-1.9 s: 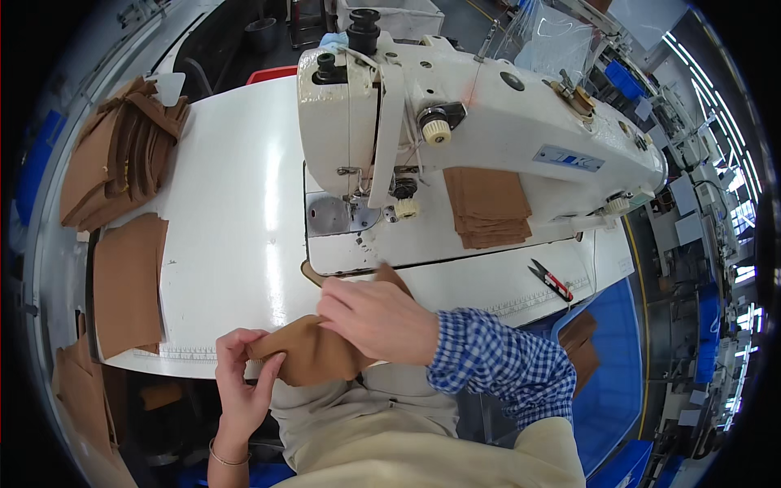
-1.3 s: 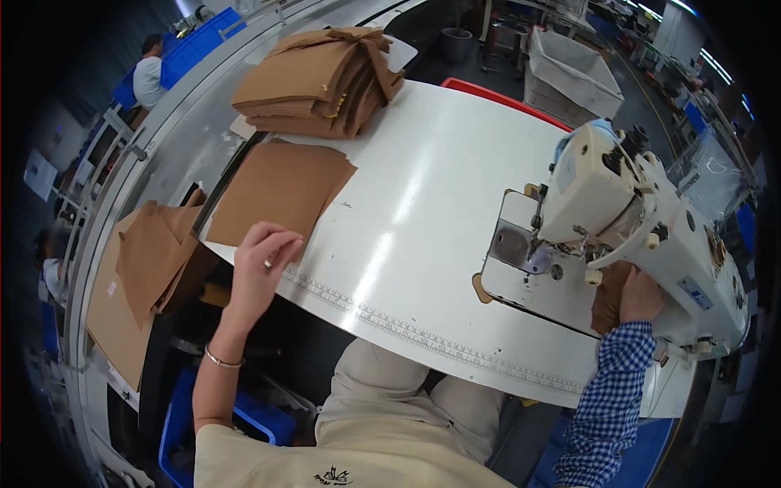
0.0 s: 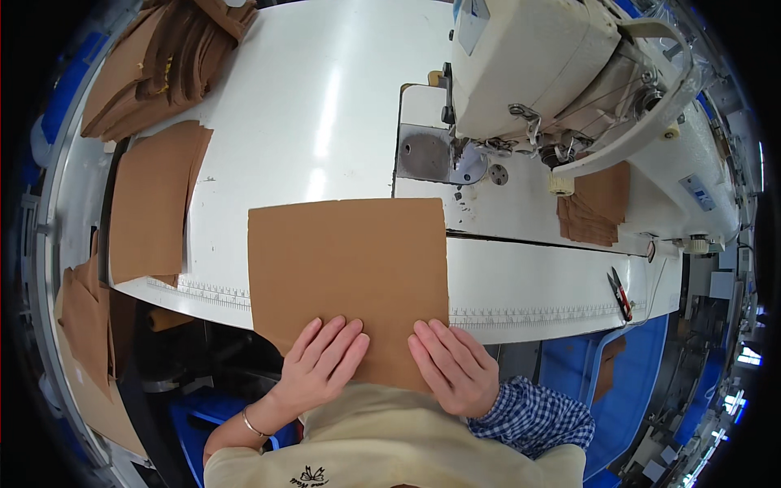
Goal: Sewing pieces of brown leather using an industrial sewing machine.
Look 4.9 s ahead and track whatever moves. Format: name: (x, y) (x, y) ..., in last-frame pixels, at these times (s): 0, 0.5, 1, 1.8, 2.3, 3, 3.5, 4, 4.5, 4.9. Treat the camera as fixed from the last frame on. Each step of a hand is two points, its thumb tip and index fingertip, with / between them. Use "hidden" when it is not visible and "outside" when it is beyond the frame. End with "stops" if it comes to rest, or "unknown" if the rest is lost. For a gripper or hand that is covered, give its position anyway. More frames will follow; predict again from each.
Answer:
brown leather piece: (349, 287) (350, 280) (342, 274) (346, 265) (339, 264) (340, 263) (337, 263) (338, 263) (345, 275) (344, 276)
left hand: (346, 353)/(362, 334) (342, 348)/(348, 316) (367, 383)/(381, 360) (369, 360)/(368, 351) (329, 353)/(328, 348) (333, 363)/(330, 359) (339, 374)/(329, 371) (343, 377)/(333, 374) (310, 354)/(321, 333) (289, 349)/(304, 331)
right hand: (429, 359)/(418, 335) (441, 353)/(422, 337) (421, 368)/(403, 344) (401, 343)/(392, 349) (378, 337)/(368, 337) (376, 338)/(370, 344) (355, 335)/(368, 345) (358, 338)/(364, 345) (439, 355)/(435, 351) (438, 350)/(436, 347)

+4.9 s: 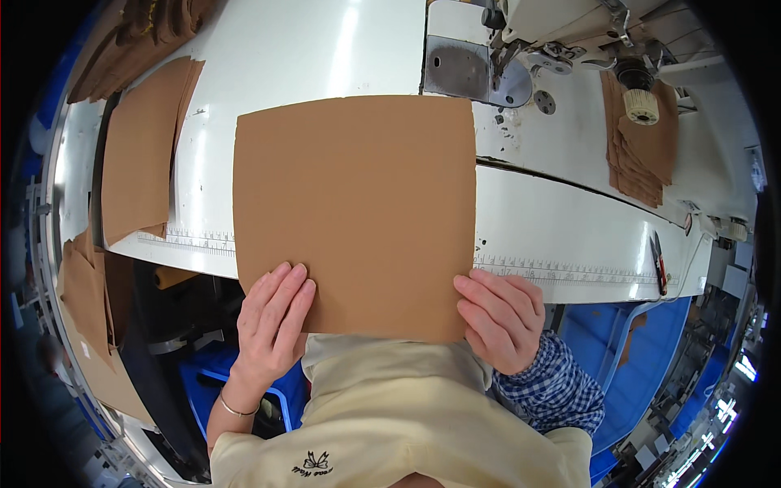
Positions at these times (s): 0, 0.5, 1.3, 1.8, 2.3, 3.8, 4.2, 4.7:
brown leather piece: (356, 217) (358, 253) (343, 227) (348, 223) (346, 221) (382, 95) stops
left hand: (290, 302)/(308, 280) (277, 324)/(274, 293) (363, 217)/(329, 161) (413, 189)/(404, 176) (417, 183)/(401, 173) (454, 124)/(479, 94) stops
right hand: (464, 307)/(463, 304) (473, 317)/(451, 304) (429, 251)/(436, 218) (446, 259)/(449, 219) (438, 261)/(444, 219) (490, 169)/(494, 111) (491, 167)/(494, 110) (492, 163)/(493, 110)

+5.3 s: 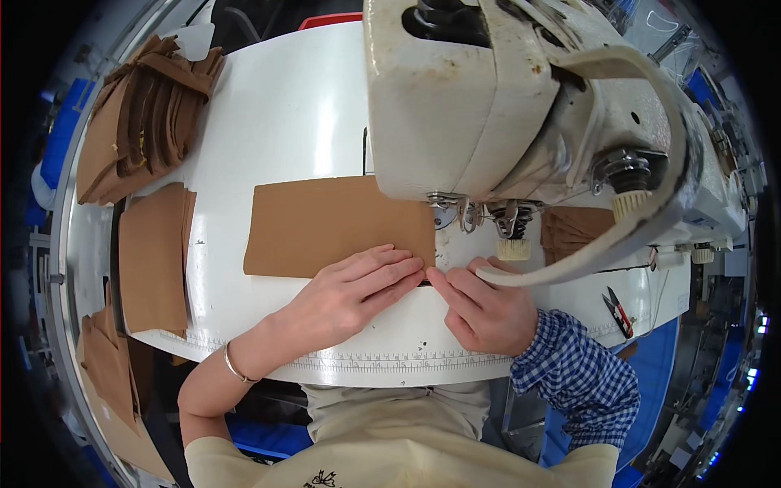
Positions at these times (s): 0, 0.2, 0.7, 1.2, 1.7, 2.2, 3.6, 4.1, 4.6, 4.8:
brown leather piece: (342, 227) (339, 212) (334, 165) (342, 163) (333, 315) (328, 317) (330, 309) (330, 311) (333, 307) (337, 268)
left hand: (376, 298)/(419, 271) (378, 281)/(417, 254) (363, 225)/(406, 201) (370, 203)/(402, 179) (345, 326)/(328, 308) (359, 352)/(365, 335) (371, 363)/(379, 352) (372, 363)/(381, 351) (393, 307)/(412, 275) (398, 268)/(419, 231)
right hand: (459, 303)/(431, 271) (458, 290)/(432, 256) (453, 256)/(441, 221) (464, 267)/(451, 236) (452, 382)/(435, 351) (435, 397)/(409, 371) (432, 396)/(406, 367) (433, 395)/(407, 367) (435, 377)/(424, 339) (440, 340)/(427, 298)

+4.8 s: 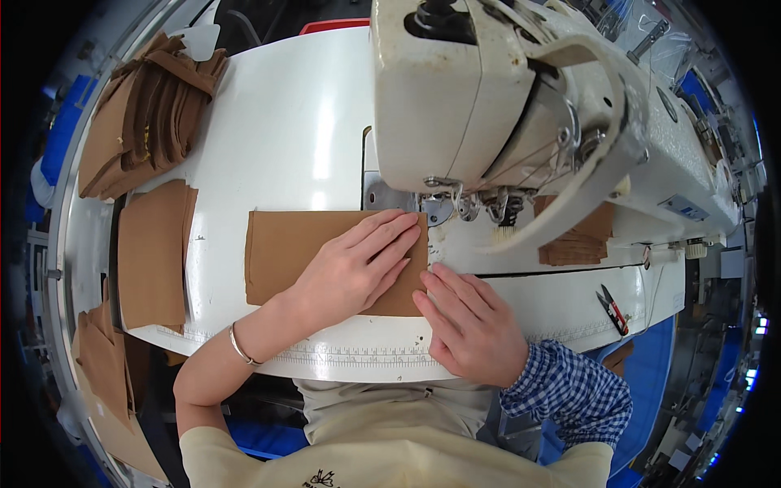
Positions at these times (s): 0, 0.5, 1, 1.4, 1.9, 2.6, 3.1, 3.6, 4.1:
brown leather piece: (337, 262) (341, 240) (341, 238) (342, 240) (344, 202) (341, 178) (351, 293) (509, 274) (551, 203)
left hand: (396, 263)/(418, 227) (401, 249)/(419, 214) (400, 247)/(420, 213) (372, 301)/(415, 275) (372, 253)/(416, 234) (366, 230)/(409, 207) (339, 332)/(349, 278) (370, 371)/(377, 350) (381, 361)/(391, 341)
right hand: (437, 336)/(425, 293) (448, 317)/(427, 280) (448, 314)/(428, 276) (460, 318)/(438, 277) (458, 274)/(428, 235) (454, 245)/(447, 218) (444, 297)/(449, 275) (548, 226)/(561, 212) (558, 153)/(558, 145)

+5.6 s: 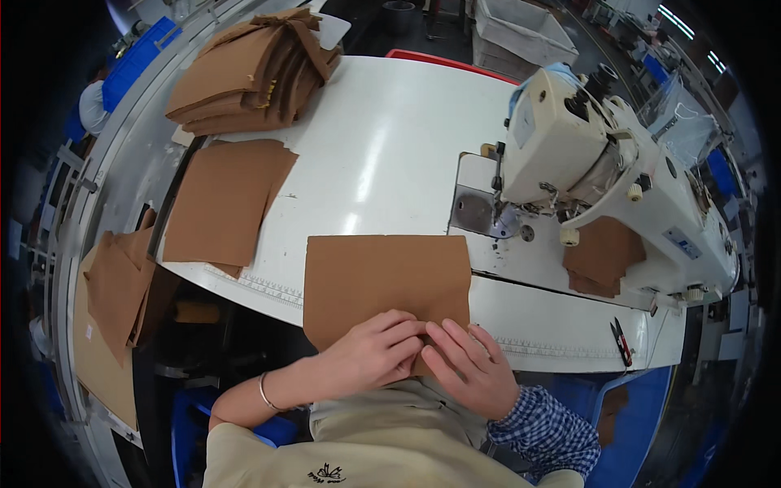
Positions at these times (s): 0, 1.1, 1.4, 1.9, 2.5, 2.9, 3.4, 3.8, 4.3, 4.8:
brown leather piece: (387, 295) (376, 310) (376, 312) (372, 312) (372, 312) (375, 310) (406, 242) (413, 228) stops
left hand: (409, 361)/(421, 344) (431, 317)/(424, 268) (437, 301)/(433, 291) (440, 296)/(431, 287) (443, 293)/(432, 284) (443, 301)/(455, 288) (463, 263)/(483, 238) (468, 249)/(487, 225) (467, 248)/(487, 226) (446, 289)/(478, 273)
right hand: (437, 370)/(429, 342) (438, 345)/(449, 324) (452, 341)/(463, 315) (452, 345)/(455, 317) (451, 344)/(456, 315) (451, 343)/(460, 318) (482, 288)/(484, 255) (497, 274)/(493, 239) (501, 275)/(494, 235) (502, 306)/(488, 269)

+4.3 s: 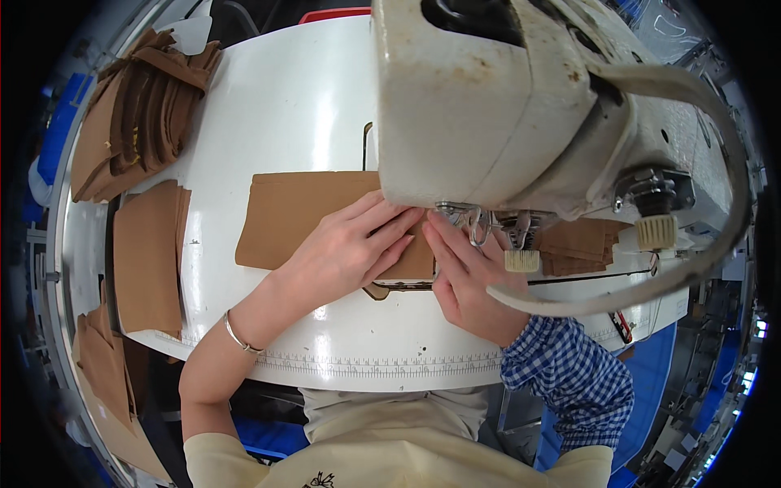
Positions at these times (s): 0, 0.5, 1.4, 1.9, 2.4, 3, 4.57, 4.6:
brown leather piece: (336, 223) (339, 227) (332, 164) (335, 162) (309, 321) (321, 325) (335, 280) (336, 275)
left hand: (398, 248)/(417, 214) (382, 305)/(416, 278) (361, 222)/(410, 202) (346, 176)/(374, 153) (343, 342)/(332, 330) (372, 377)/(389, 359) (401, 285)/(419, 248) (403, 277)/(422, 241)
right hand: (451, 269)/(429, 224) (459, 306)/(427, 273) (469, 259)/(445, 229) (471, 279)/(445, 252) (442, 395)/(423, 368) (429, 399)/(404, 370) (435, 355)/(429, 319) (436, 349)/(430, 312)

